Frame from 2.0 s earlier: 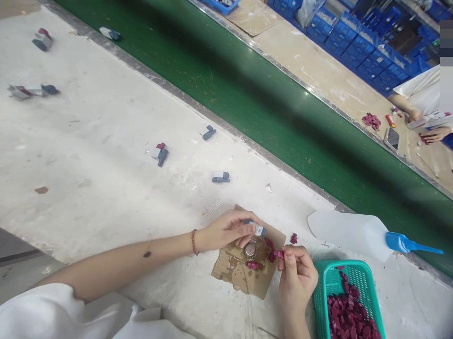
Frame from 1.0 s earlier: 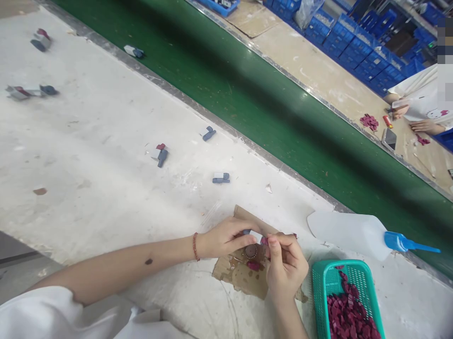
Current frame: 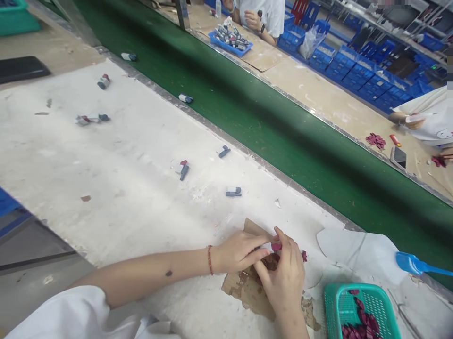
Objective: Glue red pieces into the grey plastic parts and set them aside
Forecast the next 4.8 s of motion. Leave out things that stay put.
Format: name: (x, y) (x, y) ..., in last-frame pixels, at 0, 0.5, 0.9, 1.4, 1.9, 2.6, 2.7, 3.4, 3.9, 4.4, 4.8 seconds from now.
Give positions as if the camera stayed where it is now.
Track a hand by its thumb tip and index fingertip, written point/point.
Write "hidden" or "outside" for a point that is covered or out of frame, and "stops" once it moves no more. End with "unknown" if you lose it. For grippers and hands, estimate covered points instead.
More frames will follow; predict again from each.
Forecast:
grey and navy plastic part: (267, 247) (271, 231) (313, 187) outside stops
grey and navy plastic part: (185, 98) (185, 98) (185, 98) (217, 120) (237, 123) (310, 260) (302, 264) (259, 239) (260, 246) (265, 262) (265, 264)
small red plastic piece: (276, 247) (278, 230) (323, 186) (364, 225) (364, 225) (364, 225) (364, 225) (364, 225) (364, 225) hidden hidden
small red plastic piece: hidden hidden hidden hidden hidden (355, 315) (326, 295) (264, 261) (268, 261) (277, 266) (272, 266)
left hand: (270, 250)/(267, 256) (267, 230)/(268, 235) (236, 197)/(243, 188) (217, 126)/(217, 117) (229, 125)/(228, 125) (271, 253)/(264, 241) (271, 260)/(266, 244) (261, 248)/(264, 238) (260, 248)/(256, 259) (263, 264)/(252, 275) (263, 265)/(252, 277)
right hand: (259, 250)/(271, 228) (264, 229)/(272, 227) (304, 182)/(324, 183) (303, 224)/(309, 213) (358, 308)/(349, 296) (343, 298)/(329, 302) (316, 283)/(307, 291) (264, 264)/(260, 278) (269, 262)/(262, 270) (274, 269)/(273, 268) (270, 272)/(268, 272)

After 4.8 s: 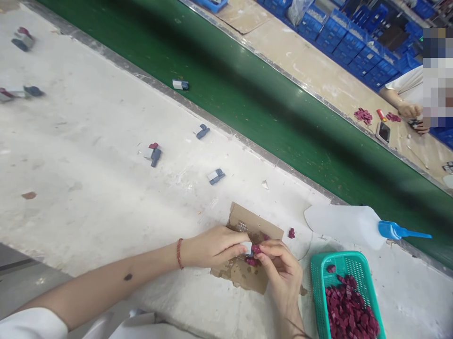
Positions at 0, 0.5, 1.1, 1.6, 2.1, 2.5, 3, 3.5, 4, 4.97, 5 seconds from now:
grey and navy plastic part: (246, 248) (245, 249) (253, 257) (276, 165) (424, 232) stops
grey and navy plastic part: (180, 85) (180, 85) (180, 85) (180, 85) (242, 116) (267, 147) (261, 235) (247, 230) (252, 251) (258, 258) (259, 260)
small red plastic piece: (256, 249) (253, 250) (262, 262) (288, 166) (421, 227) stops
small red plastic piece: hidden hidden hidden hidden (351, 278) (336, 275) (257, 261) (249, 250) (270, 257) (266, 261) (269, 263)
left hand: (250, 247)/(241, 258) (250, 251)/(240, 258) (252, 258)/(257, 256) (267, 172)/(271, 164) (241, 120)/(238, 110) (256, 139)/(257, 143) (261, 230)/(260, 211) (253, 231)/(255, 224) (252, 249)/(256, 248) (251, 259)/(247, 257) (251, 260)/(248, 258)
right hand: (259, 252)/(256, 252) (256, 255)/(250, 255) (284, 266)/(278, 264) (330, 266)/(330, 264) (342, 274)/(335, 268) (331, 272)/(321, 255) (257, 253)/(248, 252) (254, 254)/(246, 254) (271, 253)/(268, 254) (257, 255)/(252, 257) (259, 257)/(253, 258)

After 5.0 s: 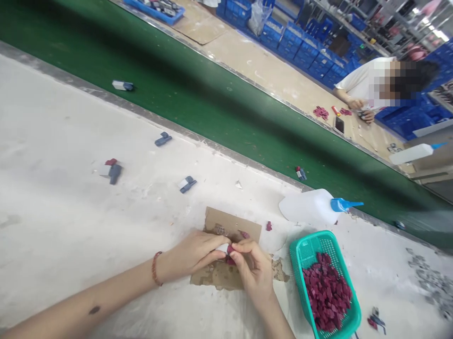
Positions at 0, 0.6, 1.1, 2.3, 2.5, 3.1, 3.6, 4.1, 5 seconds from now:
grey and navy plastic part: (222, 249) (233, 184) (245, 150) stops
grey and navy plastic part: (122, 86) (122, 86) (122, 86) (213, 201) (214, 215) (216, 230) (218, 237) (218, 241) (214, 241)
small red plastic piece: (231, 249) (242, 184) (252, 152) stops
small red plastic piece: hidden hidden hidden (227, 251) (222, 250) (238, 241) (235, 243) (227, 241) (221, 239)
left hand: (226, 254)/(227, 255) (233, 185)/(237, 179) (197, 127)/(202, 115) (222, 201)/(223, 196) (222, 215)/(224, 211) (227, 238)/(232, 221) (223, 237)/(226, 241) (224, 241)/(225, 245) (225, 234)/(226, 238)
right hand: (234, 250)/(229, 253) (309, 272)/(302, 273) (316, 268)/(309, 263) (232, 244)/(229, 254) (229, 248)/(226, 256) (251, 236)/(248, 241) (246, 245)/(243, 245) (238, 242)/(234, 245) (237, 230)/(235, 235)

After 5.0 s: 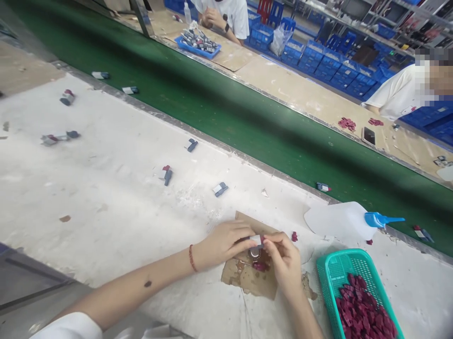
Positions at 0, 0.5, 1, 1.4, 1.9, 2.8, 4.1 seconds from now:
grey and navy plastic part: (256, 241) (291, 174) (441, 240) stops
grey and navy plastic part: (220, 189) (222, 193) (240, 215) (243, 220) (244, 224) (246, 225) (243, 222)
small red plastic piece: (263, 240) (298, 178) (316, 189) stops
small red plastic piece: hidden hidden hidden hidden hidden (256, 249) (260, 233)
left hand: (256, 239)/(254, 244) (222, 196)/(227, 188) (246, 215)/(244, 217) (250, 224)/(248, 223) (250, 227)/(248, 227) (253, 233)/(254, 224) (251, 227)/(252, 222)
right hand: (266, 237)/(263, 242) (295, 170)/(295, 173) (343, 293)/(335, 290) (344, 292)/(339, 296) (342, 289)/(337, 281) (262, 254)/(260, 264) (272, 240)/(274, 249)

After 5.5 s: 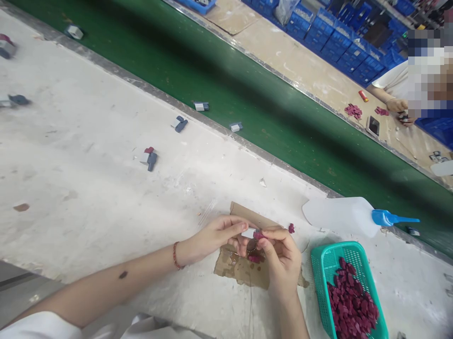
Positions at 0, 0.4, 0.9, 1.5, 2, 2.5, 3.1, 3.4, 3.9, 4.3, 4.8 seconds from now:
grey and navy plastic part: (248, 233) (250, 237) (277, 205) (388, 190) stops
grey and navy plastic part: (236, 126) (236, 126) (236, 126) (236, 126) (236, 126) (306, 161) (254, 212) (251, 225) (256, 245) (258, 244) (271, 253)
grey and navy plastic part: (201, 106) (201, 106) (201, 106) (239, 130) (238, 145) (236, 160) stops
small red plastic piece: (258, 235) (258, 239) (288, 213) (388, 185) stops
small red plastic piece: hidden hidden hidden hidden (360, 290) (340, 290) (261, 252) (257, 248) (271, 248) (263, 243) (281, 256)
left hand: (252, 224)/(258, 233) (256, 228)/(259, 242) (279, 204)/(279, 203) (241, 132)/(240, 126) (267, 163)/(267, 155) (295, 163)/(299, 160) (252, 208)/(253, 197) (251, 230)/(252, 215) (249, 235)/(247, 249) (252, 238)/(243, 252) (252, 249)/(247, 257)
right hand: (263, 237)/(261, 237) (257, 238)/(256, 244) (284, 238)/(281, 229) (330, 290)/(321, 281) (347, 284)/(335, 279) (329, 275)/(319, 277) (258, 245)/(253, 256) (256, 245)/(252, 256) (273, 244)/(268, 251) (261, 239)/(256, 246) (268, 252)/(259, 255)

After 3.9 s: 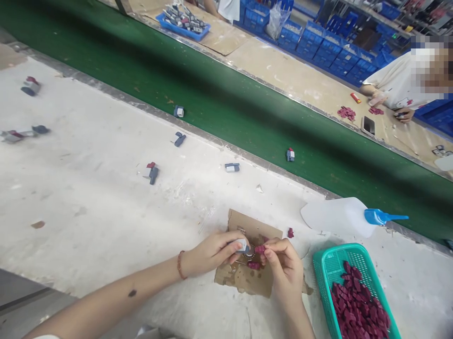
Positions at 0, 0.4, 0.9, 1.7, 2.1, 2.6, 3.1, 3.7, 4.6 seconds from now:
grey and navy plastic part: (242, 246) (243, 246) (254, 253) (297, 169) stops
grey and navy plastic part: (179, 111) (179, 111) (179, 111) (179, 111) (241, 138) (265, 215) (245, 234) (239, 230) (249, 248)
small red plastic piece: (260, 250) (252, 245) (267, 256) (303, 174) stops
small red plastic piece: hidden hidden hidden hidden hidden (320, 267) (262, 249) (248, 250) (259, 250)
left hand: (244, 240)/(244, 255) (247, 243)/(240, 258) (248, 254)/(245, 263) (252, 149)/(256, 140) (232, 136)/(234, 132) (253, 210)/(247, 201) (249, 235)/(247, 227) (247, 239)/(251, 224) (251, 252)/(254, 254)
right hand: (268, 247)/(264, 255) (256, 244)/(252, 251) (264, 256)/(256, 259) (334, 285)/(328, 284) (335, 285)/(329, 287) (326, 264)/(309, 258) (264, 247)/(264, 256) (251, 252)/(254, 269) (265, 246)/(262, 255)

